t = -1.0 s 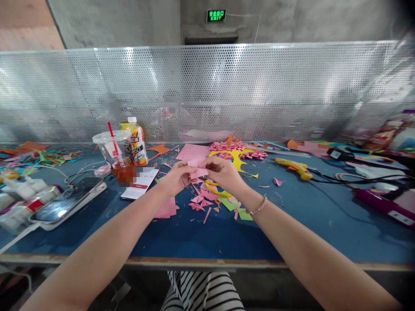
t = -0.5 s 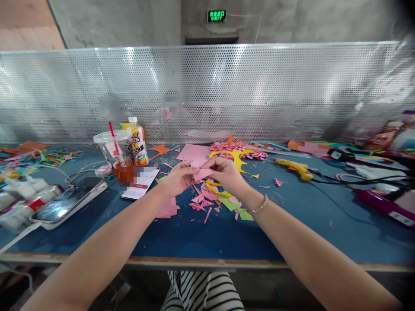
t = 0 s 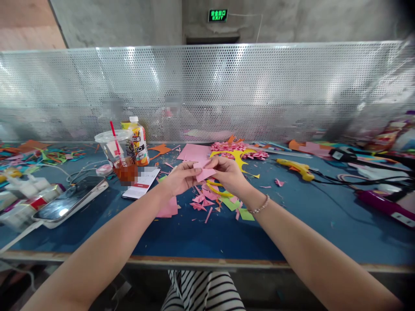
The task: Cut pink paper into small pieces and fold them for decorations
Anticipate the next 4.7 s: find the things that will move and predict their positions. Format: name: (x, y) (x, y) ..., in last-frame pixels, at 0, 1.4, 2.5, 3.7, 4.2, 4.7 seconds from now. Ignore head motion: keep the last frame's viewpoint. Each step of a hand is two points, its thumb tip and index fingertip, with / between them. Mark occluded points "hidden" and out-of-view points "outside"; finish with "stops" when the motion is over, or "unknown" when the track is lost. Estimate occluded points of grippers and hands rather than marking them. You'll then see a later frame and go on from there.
right hand: (205, 173)/(209, 170) (205, 168)/(208, 160) (204, 171)/(204, 160) (205, 165)/(205, 166) stops

